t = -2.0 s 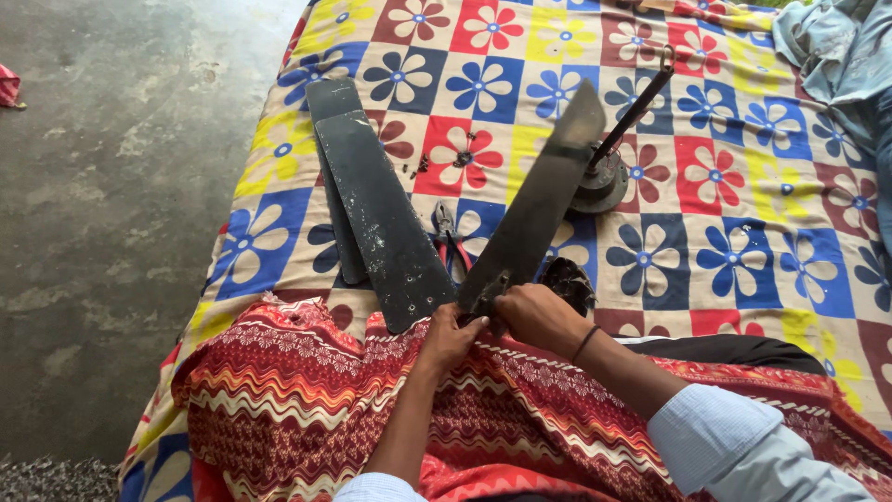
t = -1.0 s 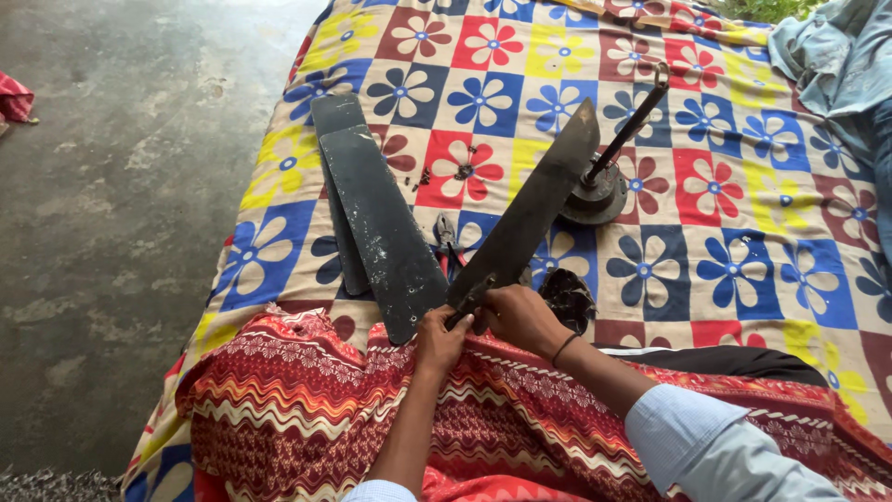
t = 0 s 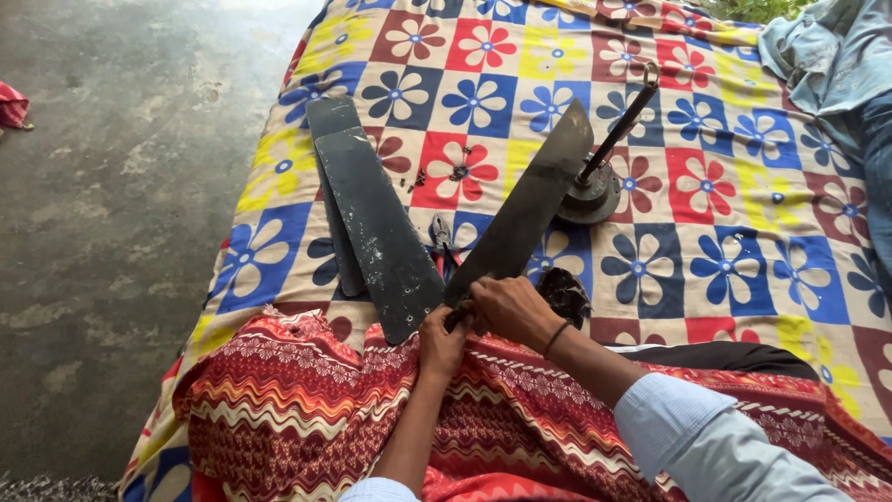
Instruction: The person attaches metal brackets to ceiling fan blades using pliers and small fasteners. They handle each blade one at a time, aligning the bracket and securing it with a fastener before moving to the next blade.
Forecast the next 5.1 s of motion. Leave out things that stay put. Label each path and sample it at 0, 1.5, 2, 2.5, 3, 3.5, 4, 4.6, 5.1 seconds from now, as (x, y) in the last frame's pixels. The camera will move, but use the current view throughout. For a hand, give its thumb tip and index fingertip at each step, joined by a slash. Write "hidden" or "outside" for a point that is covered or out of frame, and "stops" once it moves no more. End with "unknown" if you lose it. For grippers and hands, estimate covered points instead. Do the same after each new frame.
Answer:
dark fan blade with attached bracket: (530, 212) (479, 183) (524, 132) (515, 123) stops
dark fan blade with white paint specks: (376, 234) (376, 234) (376, 234) (389, 223) (390, 227) stops
metal blade bracket: hidden (526, 254) (526, 254) (526, 254) (519, 263) (496, 269) (436, 302) stops
left hand: (470, 315)/(462, 321) (473, 290)/(474, 289) (474, 277)/(450, 264) (408, 296)/(370, 289) (414, 299)/(417, 299) (429, 296)/(429, 295) (433, 294)/(431, 291) (426, 287)/(425, 287) (424, 287)/(424, 287)
right hand: (470, 311)/(485, 298) (498, 280)/(489, 279) (539, 179)/(532, 181) (519, 273)/(531, 269) (519, 281)/(537, 269) (497, 293)/(492, 299) (452, 315)/(454, 327) stops

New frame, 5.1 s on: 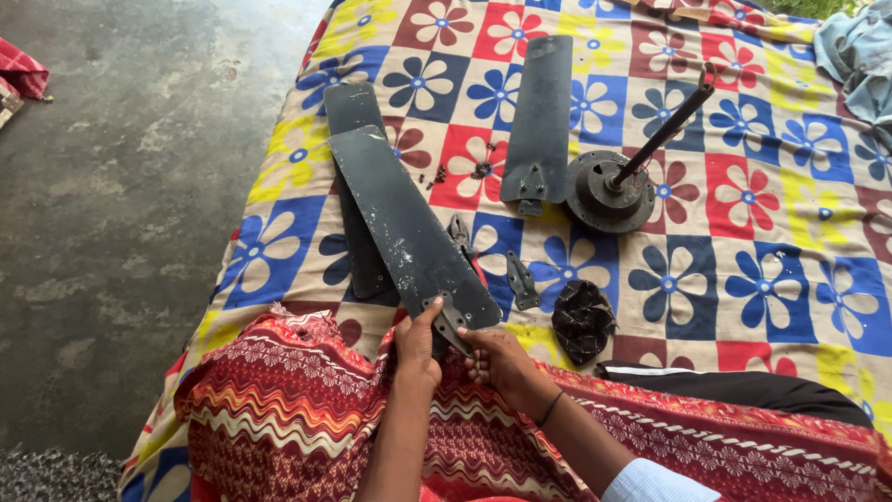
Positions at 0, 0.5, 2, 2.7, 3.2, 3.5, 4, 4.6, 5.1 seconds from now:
dark fan blade with white paint specks: (404, 233) (398, 229) (397, 213) (395, 226) (388, 221) (410, 213) (402, 211) (409, 207) (403, 192)
metal blade bracket: (449, 325) (442, 322) (497, 289) (492, 288) (485, 293) (491, 290) (479, 272) (455, 308) (455, 303)
left hand: (439, 300)/(438, 298) (432, 298)/(428, 295) (410, 289)/(433, 320) (433, 292)/(446, 309) (424, 286)/(462, 297) (410, 278)/(422, 288) (405, 283)/(415, 303) (437, 285)/(428, 282) (437, 284)/(425, 273)
right hand: (464, 332)/(467, 348) (457, 338)/(457, 353) (514, 317)/(507, 323) (507, 316)/(501, 328) (502, 321)/(493, 329) (504, 316)/(498, 328) (497, 295)/(483, 298) (470, 330)/(464, 341) (465, 313)/(457, 318)

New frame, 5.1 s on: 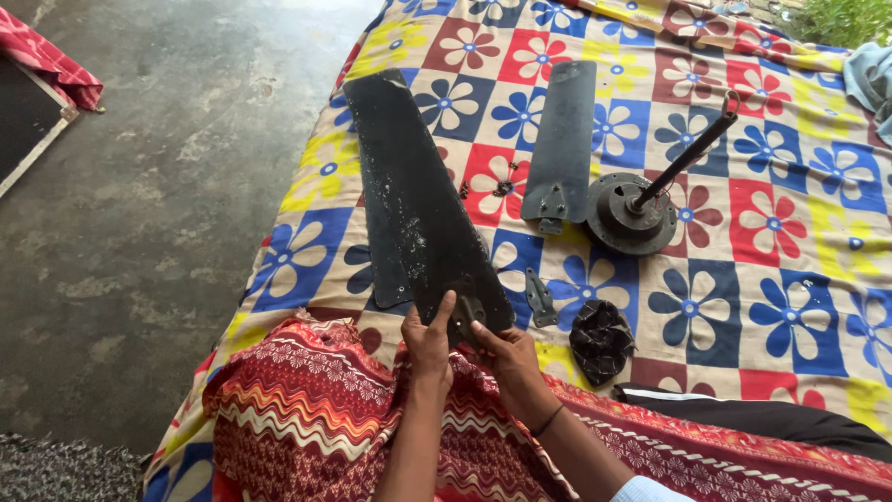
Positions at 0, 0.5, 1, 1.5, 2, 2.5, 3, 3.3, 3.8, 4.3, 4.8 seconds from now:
dark fan blade with white paint specks: (422, 206) (401, 262) (373, 240) (364, 241) (393, 251) (393, 253) (379, 230) (385, 237) (373, 238) (395, 238) (396, 245)
metal blade bracket: (468, 315) (486, 320) (502, 325) (507, 294) (464, 318) (464, 306) (478, 327) (485, 340) (483, 333) (495, 292) (469, 316)
left hand: (452, 296)/(440, 286) (444, 295)/(439, 303) (451, 304)/(445, 291) (442, 299)/(439, 297) (443, 298)/(440, 304) (430, 290)/(449, 300) (455, 295)/(447, 280) (454, 297)/(445, 283) (448, 294)/(439, 283) (440, 283)/(428, 326) (454, 296)/(450, 290)
right hand: (478, 326)/(470, 331) (496, 330)/(484, 310) (517, 328)/(503, 313) (524, 327)/(522, 306) (496, 345)/(476, 319) (482, 322)/(474, 304) (486, 318)/(482, 317) (494, 322)/(483, 319) (497, 329)/(478, 321) (517, 316)/(513, 299) (481, 342)/(483, 318)

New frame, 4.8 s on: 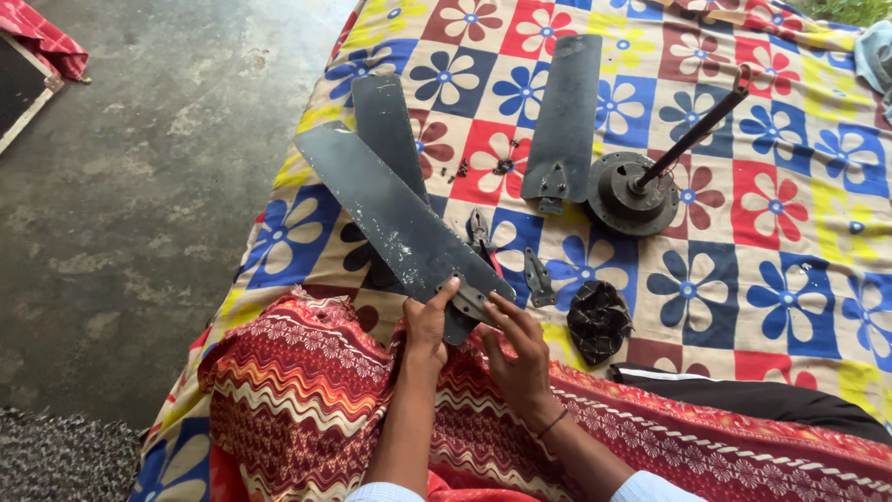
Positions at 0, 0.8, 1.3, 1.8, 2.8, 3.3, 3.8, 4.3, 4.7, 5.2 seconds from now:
dark fan blade with white paint specks: (397, 227) (391, 221) (385, 206) (392, 201) (365, 214) (391, 208) (392, 213) (390, 212) (389, 211) (403, 240)
metal blade bracket: (471, 301) (473, 302) (471, 298) (475, 300) (576, 254) (518, 316) (470, 312) (470, 306) (473, 304) (467, 312)
left hand: (456, 280)/(452, 274) (455, 275)/(447, 267) (457, 275)/(451, 271) (461, 277)/(453, 268) (427, 265)/(434, 264) (450, 273)/(450, 287) (458, 279)/(456, 278) (454, 277)/(443, 272) (454, 275)/(440, 273) (448, 282)/(444, 280)
right hand: (482, 327)/(486, 303) (496, 318)/(495, 321) (482, 311)/(473, 322) (484, 306)/(479, 315) (583, 271)/(585, 263) (516, 306)/(534, 264) (475, 302)/(498, 286) (486, 311)/(484, 324) (486, 312)/(481, 322) (478, 317)/(476, 326)

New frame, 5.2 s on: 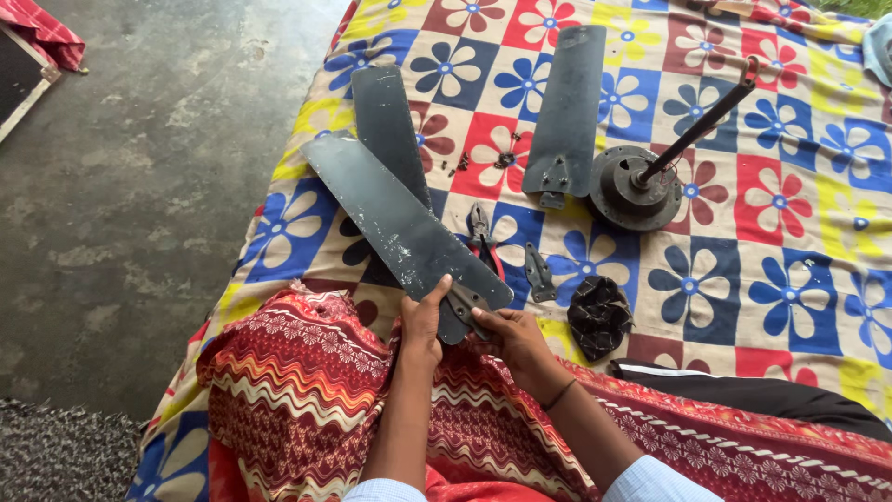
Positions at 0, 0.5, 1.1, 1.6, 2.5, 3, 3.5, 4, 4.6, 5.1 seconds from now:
metal blade bracket: (467, 307) (459, 312) (451, 324) (467, 305) stops
small metal bolt: hidden hidden hidden hidden (501, 212) (517, 290) stops
left hand: (448, 276)/(444, 274) (434, 289)/(428, 283) (425, 298)/(404, 301) (411, 303)/(388, 294) (458, 265)/(453, 253) (509, 295)/(512, 286) (511, 293)/(513, 289) stops
right hand: (479, 312)/(476, 321) (468, 320)/(466, 331) (486, 314)/(484, 341) (510, 233)/(511, 245) (507, 214)/(500, 214) (528, 296)/(519, 288) (523, 299)/(516, 290) (524, 294)/(516, 286) (525, 299)/(519, 288) (531, 292)/(516, 295)

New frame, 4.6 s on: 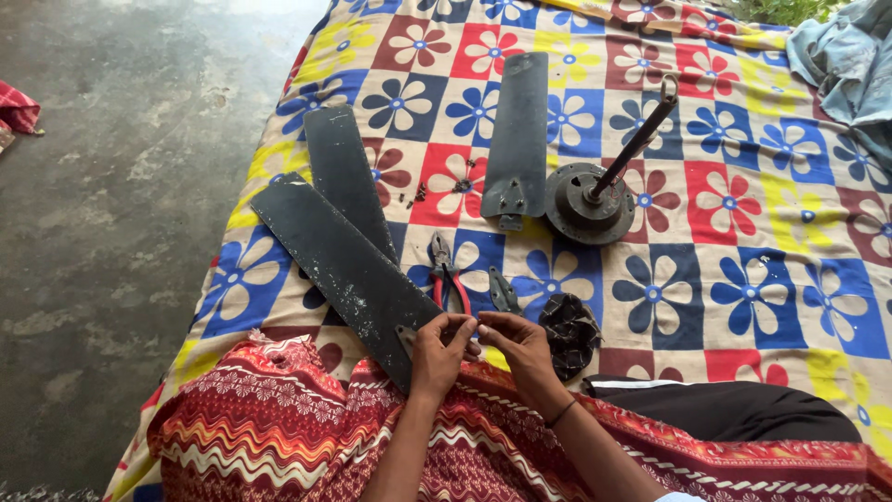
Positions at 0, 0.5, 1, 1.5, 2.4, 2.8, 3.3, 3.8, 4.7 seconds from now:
dark fan blade with white paint specks: (354, 279) (354, 279) (354, 279) (354, 279) (352, 273) (349, 271) (354, 269) (337, 243) (399, 253)
metal blade bracket: (413, 343) (413, 343) (413, 343) (413, 343) (419, 358) (417, 357) (432, 341) (437, 334) (442, 348)
small metal bolt: (477, 321) (479, 321) (496, 308) (514, 303) (466, 341) (480, 342) hidden hidden hidden
left hand: (473, 320)/(475, 320) (475, 322)/(477, 320) (471, 313)/(469, 326) (495, 323)/(481, 321) (388, 336)/(361, 340) (384, 333)/(378, 328) (367, 320)/(360, 314) (379, 314)/(403, 308) (428, 322)/(428, 318)
right hand: (486, 330)/(480, 318) (491, 321)/(477, 326) (503, 316)/(496, 309) (525, 309)/(518, 303) (475, 344)/(471, 341) (492, 332)/(482, 339) (468, 340)/(459, 358) (472, 335)/(479, 354) (466, 352)/(453, 364)

